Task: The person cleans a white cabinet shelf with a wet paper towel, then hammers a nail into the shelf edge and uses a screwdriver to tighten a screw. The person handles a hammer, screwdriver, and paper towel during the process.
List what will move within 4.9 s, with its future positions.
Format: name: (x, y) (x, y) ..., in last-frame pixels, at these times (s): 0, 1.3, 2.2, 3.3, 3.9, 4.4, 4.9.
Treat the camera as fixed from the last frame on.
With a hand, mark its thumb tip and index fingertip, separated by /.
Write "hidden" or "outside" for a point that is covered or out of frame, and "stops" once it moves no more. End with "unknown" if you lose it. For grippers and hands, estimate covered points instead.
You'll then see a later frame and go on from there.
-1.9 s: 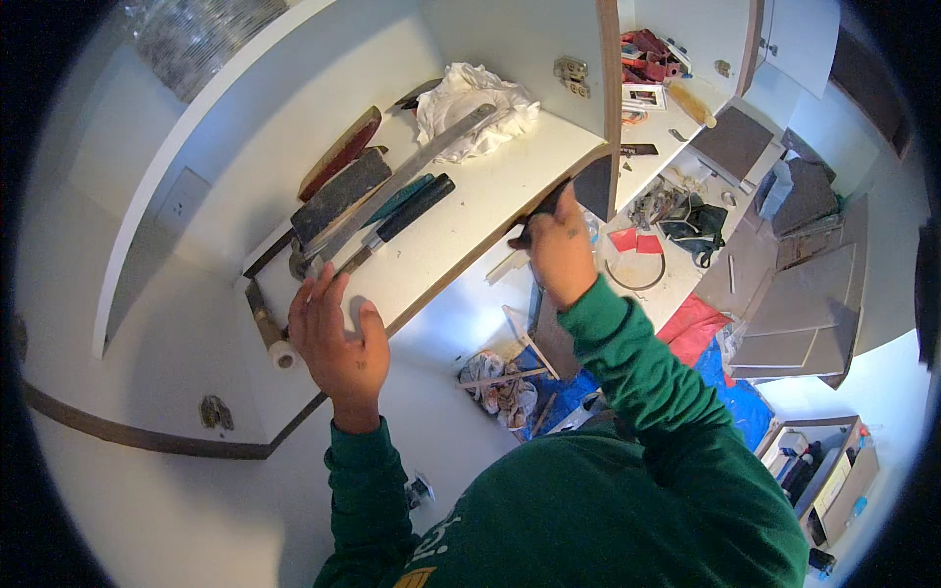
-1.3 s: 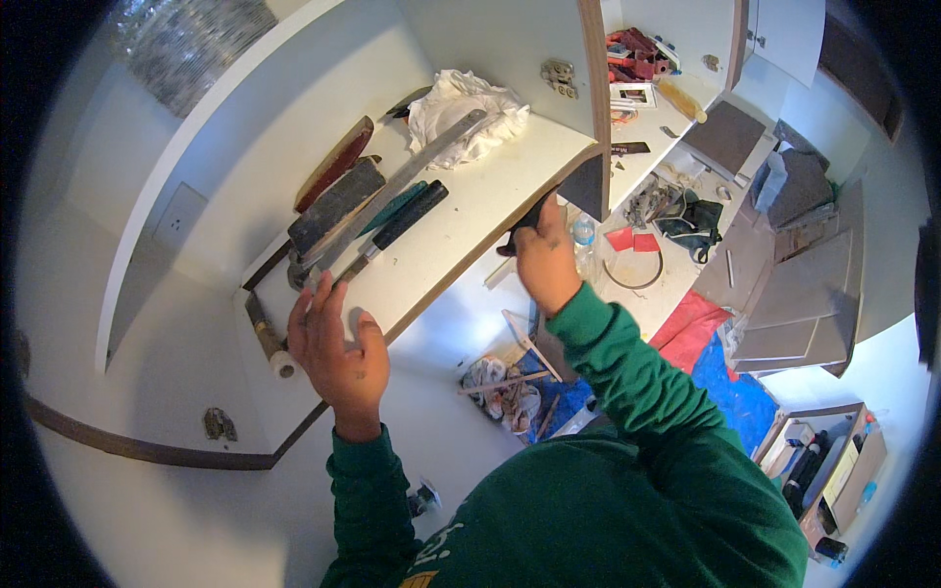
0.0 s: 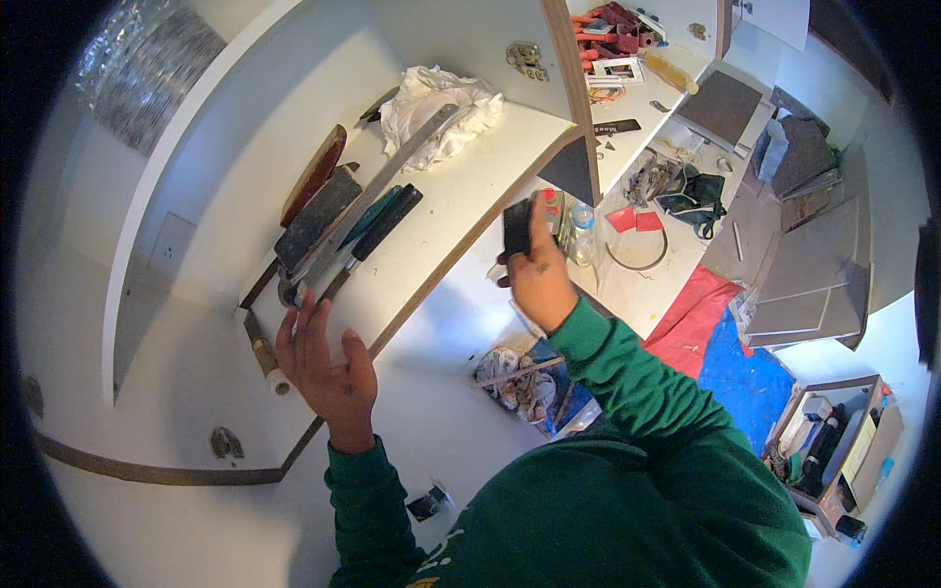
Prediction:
black sanding block: (518, 229) (554, 185) (543, 198) (525, 214) (475, 268) (510, 240) (513, 274)
left hand: (344, 335)/(323, 305) (343, 328)/(325, 305) (339, 339)/(325, 307) (344, 333)/(330, 302) (346, 335)/(330, 305) (344, 334)/(327, 305) (371, 332)/(348, 299)
right hand: (519, 256)/(543, 196) (554, 181)/(543, 158) (527, 220)/(515, 187) (515, 231)/(501, 212) (484, 283)/(482, 230) (498, 257)/(489, 227) (515, 292)/(504, 265)

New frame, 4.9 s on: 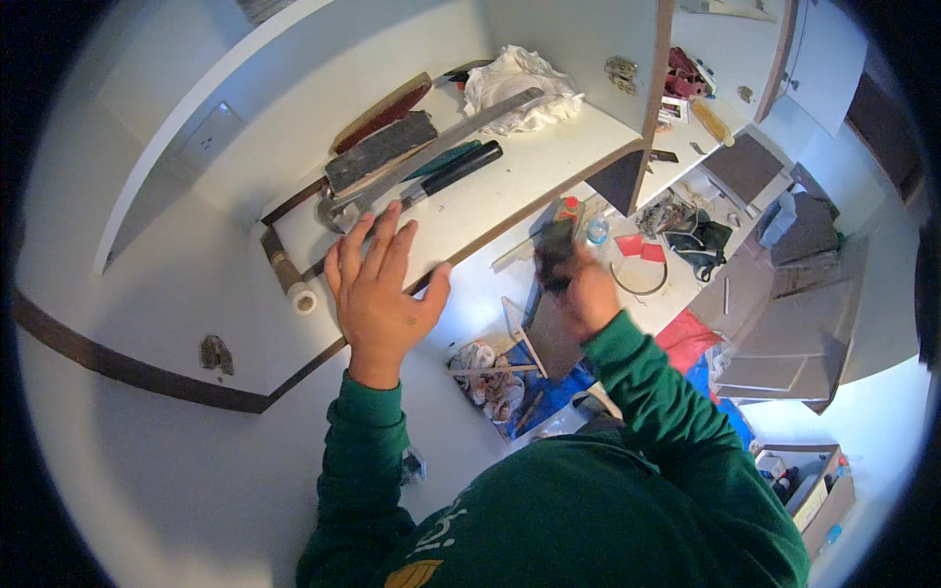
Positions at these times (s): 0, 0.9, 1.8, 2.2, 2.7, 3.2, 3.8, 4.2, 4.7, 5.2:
black sanding block: (553, 253) (564, 213) (564, 214) (502, 255) (523, 244) (651, 362) (625, 314) (627, 305) (629, 307) (641, 345)
left hand: (423, 265)/(412, 226) (439, 273)/(431, 228) (432, 275)/(424, 228) (435, 277)/(428, 224) (436, 279)/(422, 226) (445, 272)/(439, 238) (586, 186)/(584, 170) (550, 206)/(554, 184) (472, 299)/(467, 281) (516, 488)/(514, 486)
right hand: (552, 269)/(545, 243) (582, 223)/(573, 211) (557, 241)/(546, 230) (507, 283)/(495, 268) (540, 259)/(537, 244) (652, 355)/(642, 355) (636, 321)/(615, 311) (640, 311)/(615, 302) (640, 317)/(628, 315) (645, 353)/(646, 353)

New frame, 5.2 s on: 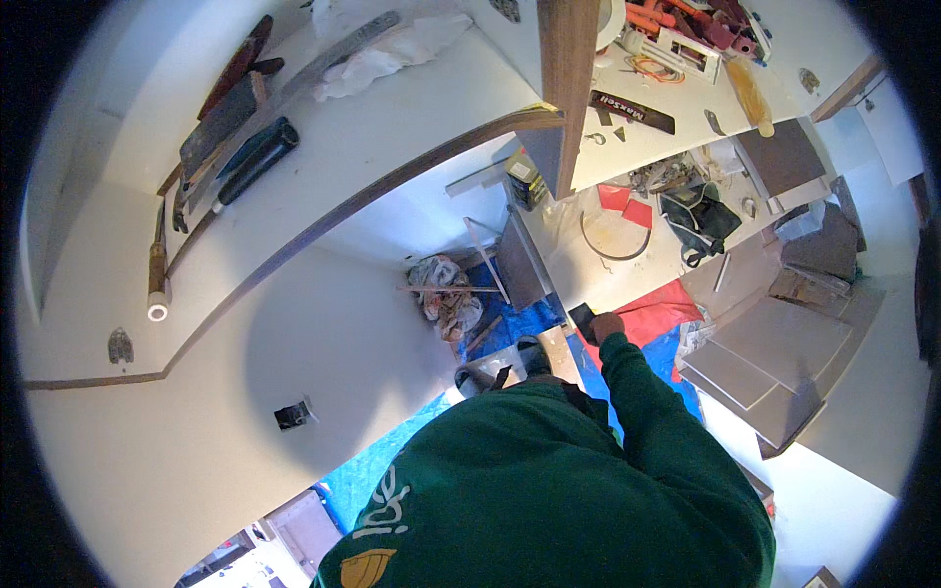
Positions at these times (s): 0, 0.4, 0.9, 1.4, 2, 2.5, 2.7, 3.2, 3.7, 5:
black sanding block: (585, 322) (596, 294) (586, 274) stops
white crumpled paper towel: (385, 44) (385, 44) (385, 44) (395, 22) outside (148, 274) (179, 318) (385, 386) (408, 418) (435, 356)
clear plastic bottle: (546, 213) (546, 213) (546, 213) (546, 213) (546, 213) (546, 213) (549, 216) (555, 224) (561, 232) (614, 284)
left hand: (416, 441)/(416, 438) (401, 442)/(401, 443) (392, 407)/(398, 420) outside (193, 7)/outside (88, 327)/(98, 265) (139, 339)/(136, 298) (363, 385)/(363, 389) (409, 434)/(396, 410) (410, 362)/(425, 339)
right hand: (592, 328)/(594, 327) (598, 307)/(602, 304) (604, 364)/(608, 360) (614, 346)/(615, 352) (612, 367)/(610, 377) (613, 357)/(620, 351) (607, 339)/(616, 348) (583, 331)/(590, 330) (547, 246)/(568, 230) (607, 289)/(602, 276)

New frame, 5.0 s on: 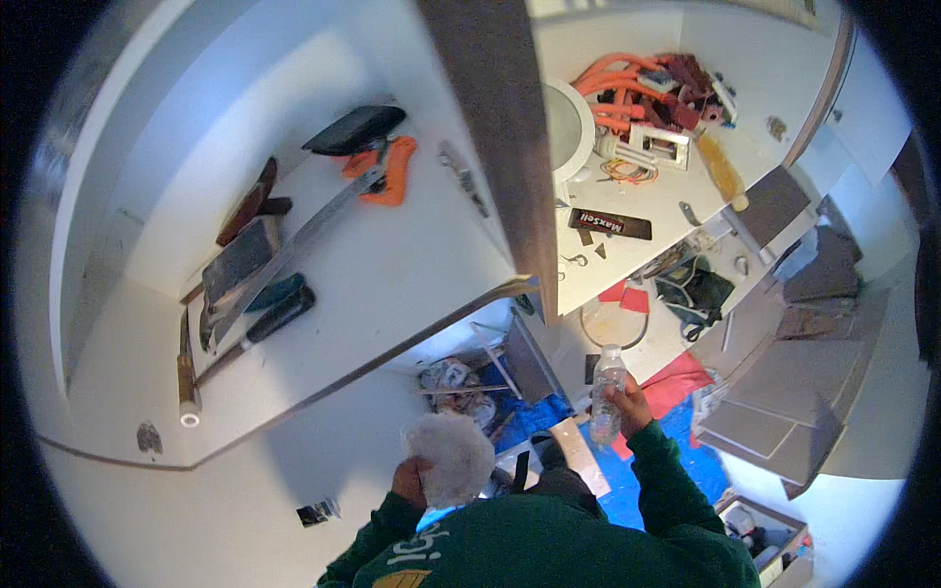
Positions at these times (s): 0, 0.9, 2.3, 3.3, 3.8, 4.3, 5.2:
white crumpled paper towel: (450, 459) (466, 429) hidden (497, 431) (448, 447) (329, 475) (289, 471)
clear plastic bottle: (606, 394) (160, 571) (183, 583) (468, 541) (652, 206) (642, 183) (641, 188)
left hand: (427, 466)/(440, 445) (398, 404)/(459, 378) unknown
right hand: (606, 391)/(601, 377) (544, 440)/(523, 364) (568, 423)/(552, 356) (622, 367)/(624, 313) (671, 156)/(679, 141) (667, 143)/(678, 130) (659, 152)/(677, 143)

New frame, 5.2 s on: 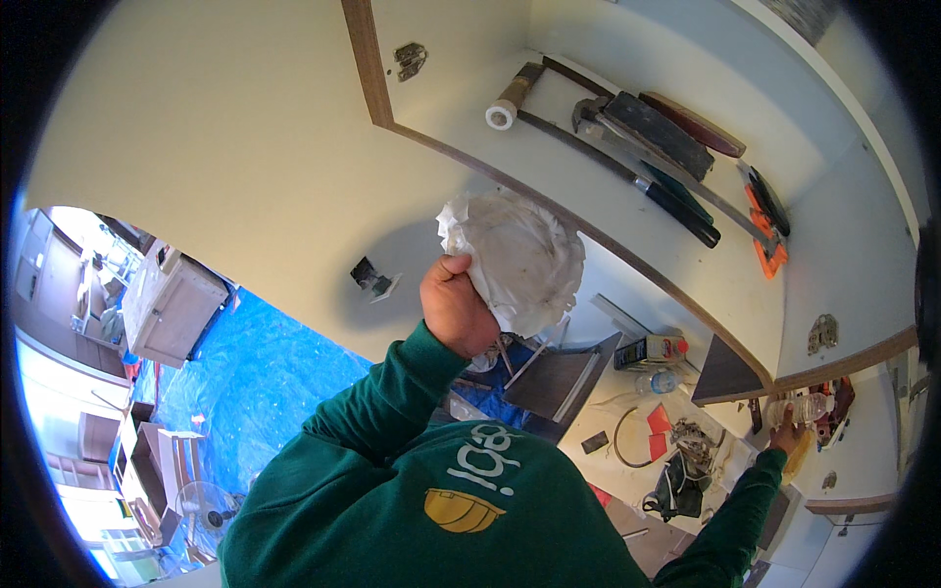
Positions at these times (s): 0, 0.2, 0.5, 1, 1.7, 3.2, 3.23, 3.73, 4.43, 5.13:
white crumpled paper towel: (513, 260) (512, 258) (490, 214) (425, 157) (414, 154) (515, 209) (463, 176) (453, 205) (562, 197) (672, 272)
left hand: (466, 259)/(508, 221) (463, 256)/(504, 218) (466, 205)/(485, 192) (414, 147)/(421, 145) (412, 142)/(421, 146) (483, 182)/(485, 192) (455, 166)/(456, 175) (450, 195)/(454, 200) (553, 245)/(573, 206) (652, 310)/(678, 280)
right hand: (794, 407)/(799, 416) (803, 427)/(807, 431) (803, 468)/(813, 462) (807, 439)/(819, 419) (777, 409)/(793, 387) (780, 302)/(794, 277) (781, 304)/(794, 279) (778, 298)/(790, 275) (786, 305)/(794, 283) (792, 306)/(798, 283)

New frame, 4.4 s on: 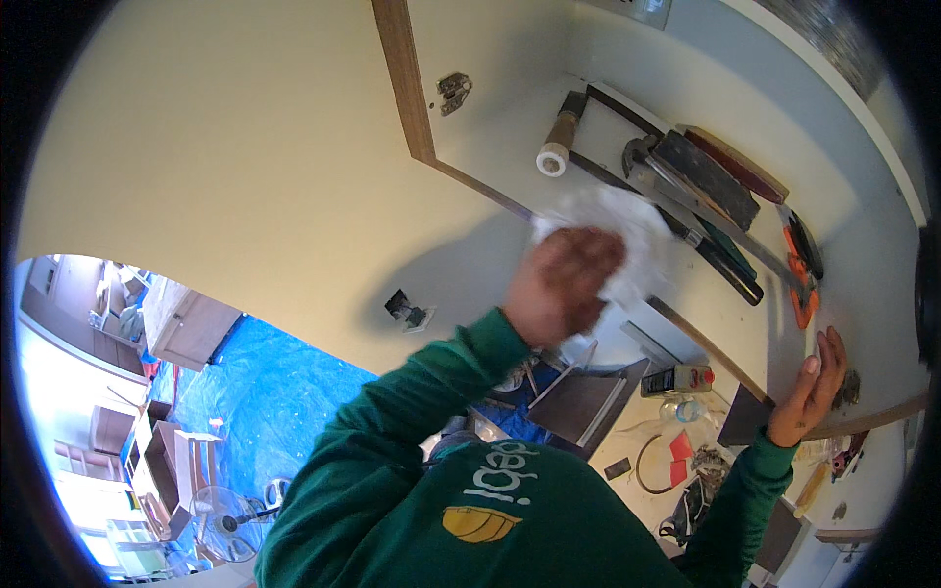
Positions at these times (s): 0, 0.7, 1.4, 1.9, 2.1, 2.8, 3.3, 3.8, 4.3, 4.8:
white crumpled paper towel: (606, 247) (711, 327) (732, 350) (469, 169) (467, 166) (711, 354) (599, 410) (598, 428) (609, 440) (641, 460)
left hand: (594, 296)/(618, 258) (688, 365)/(716, 336) (708, 383)/(737, 371) (449, 199)/(464, 167) (463, 207)/(471, 169) (703, 405)/(729, 374) (553, 330)/(548, 262) (524, 261)/(528, 204) (629, 346)/(662, 300) (713, 413)/(757, 384)
right hand: (814, 359)/(823, 334) (820, 361)/(827, 335) (823, 360)/(827, 332) (823, 357)/(825, 328) (823, 359)/(825, 332) (842, 399)/(846, 354) (628, 434)/(633, 406) (613, 443)/(615, 434) (616, 452)/(621, 450) (655, 472)/(655, 461)

